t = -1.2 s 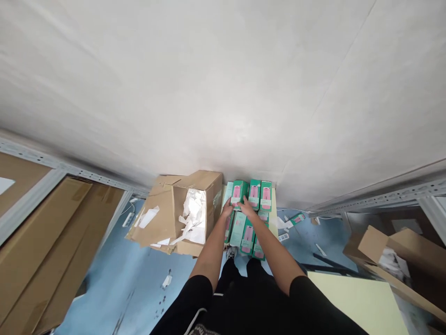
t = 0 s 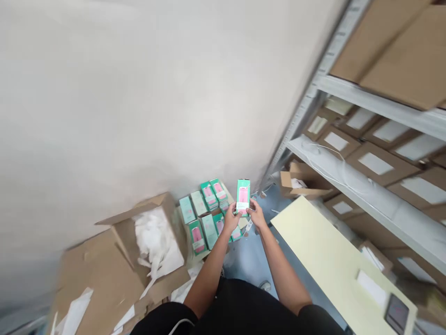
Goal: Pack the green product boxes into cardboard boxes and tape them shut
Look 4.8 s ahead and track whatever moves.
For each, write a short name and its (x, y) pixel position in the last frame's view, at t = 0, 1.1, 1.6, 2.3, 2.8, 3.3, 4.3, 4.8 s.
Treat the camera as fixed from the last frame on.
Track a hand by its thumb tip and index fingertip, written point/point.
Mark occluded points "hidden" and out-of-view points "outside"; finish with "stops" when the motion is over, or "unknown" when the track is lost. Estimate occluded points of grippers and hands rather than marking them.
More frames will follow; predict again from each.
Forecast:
green product box: (243, 196) (327, 235) (325, 236) (330, 241) (327, 231) (327, 235) (331, 235) (333, 235)
pink bottle with silver lid: hidden hidden hidden hidden hidden (325, 233) (343, 232) (377, 229)
left hand: (242, 212)/(239, 202) (320, 247)/(318, 241) (322, 240)/(322, 235) (322, 241)/(332, 233) (324, 229)/(327, 225) (320, 238)/(331, 229) unknown
right hand: (246, 210)/(246, 198) (323, 244)/(322, 238) (327, 236)/(324, 237) (329, 250)/(331, 248) (323, 234)/(328, 234) (335, 241)/(340, 237) (347, 233)/(355, 233) (381, 227)/(393, 228)

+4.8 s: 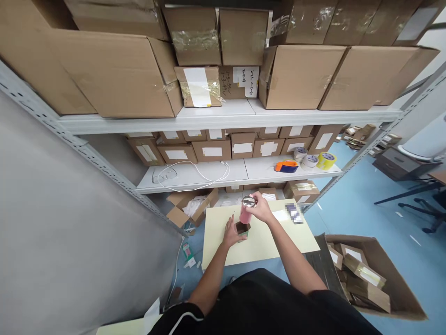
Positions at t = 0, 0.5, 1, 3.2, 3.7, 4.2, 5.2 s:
green product box: (242, 230) (247, 235) (247, 235) (246, 229) (245, 232) (242, 232) (219, 216)
pink bottle with silver lid: (246, 210) (248, 214) (262, 208) (244, 227) (244, 232) hidden hidden
left hand: (246, 239)/(235, 214) (253, 212)/(243, 202) (269, 205)/(249, 186) (249, 232)/(242, 223) (247, 235)/(243, 228) (239, 230)/(236, 228) unknown
right hand: (246, 207)/(251, 199) (250, 205)/(251, 197) (265, 221)/(265, 195) unknown

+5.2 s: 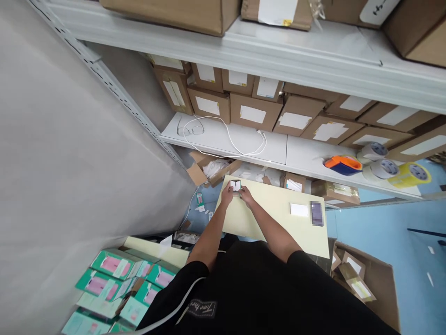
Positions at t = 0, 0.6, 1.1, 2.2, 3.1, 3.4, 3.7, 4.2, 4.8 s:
orange and blue tape dispenser: (343, 166) (343, 166) (343, 166) (299, 191) (305, 231) (308, 233) (310, 237) stops
right hand: (239, 189)/(238, 187) (276, 191)/(279, 188) (344, 185)/(347, 177) (301, 202)/(302, 196) (308, 236)/(309, 235) (312, 237)/(312, 227) (294, 247)/(290, 229) outside outside

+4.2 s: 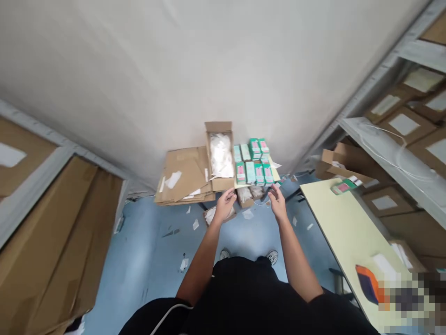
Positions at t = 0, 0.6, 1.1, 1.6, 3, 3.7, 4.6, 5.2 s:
small brown cardboard box: (181, 180) (181, 180) (180, 177) (181, 177) (261, 200) (332, 233) (375, 213) (365, 217)
left hand: (236, 194)/(235, 188) (177, 195)/(175, 189) (172, 192)/(169, 187) (169, 192)/(169, 189) (232, 213)/(239, 197) (294, 215)/(304, 205) (355, 197)/(355, 192) (367, 222)/(361, 208)
right hand: (268, 191)/(271, 183) (198, 183)/(199, 175) (194, 180)/(194, 173) (191, 192)/(195, 185) (268, 230)/(276, 216) (337, 278)/(347, 268) (386, 248)/(390, 240) (353, 230)/(358, 225)

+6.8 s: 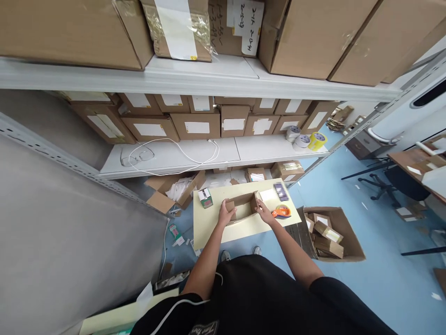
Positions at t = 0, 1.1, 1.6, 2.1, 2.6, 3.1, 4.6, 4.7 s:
right hand: (255, 207)/(255, 198) (252, 207)/(257, 197) (255, 211)/(257, 200) (258, 210)/(261, 200) (253, 210)/(257, 200) (261, 213)/(263, 204) (287, 218)/(282, 211) (286, 218)/(281, 212)

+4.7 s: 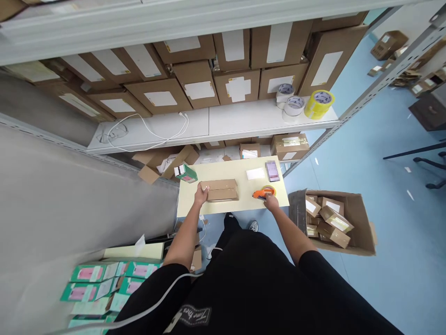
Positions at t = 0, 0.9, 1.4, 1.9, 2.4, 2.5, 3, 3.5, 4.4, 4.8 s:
orange and blue tape dispenser: (264, 193) (263, 189) (226, 180) (236, 184) (240, 185) (241, 186) (256, 194) (254, 196) (240, 193) (241, 194)
small brown cardboard box: (219, 191) (218, 189) (224, 189) (223, 193) (228, 193) (229, 194) (232, 203) (237, 205) (230, 197) (227, 198)
right hand: (266, 202)/(264, 195) (261, 192)/(265, 191) (223, 185)/(226, 179) (234, 188)/(236, 184) (238, 191)/(239, 185) (238, 192)/(239, 186) (253, 200)/(254, 194) (251, 202)/(252, 195) (238, 201)/(239, 195) (240, 203)/(239, 196)

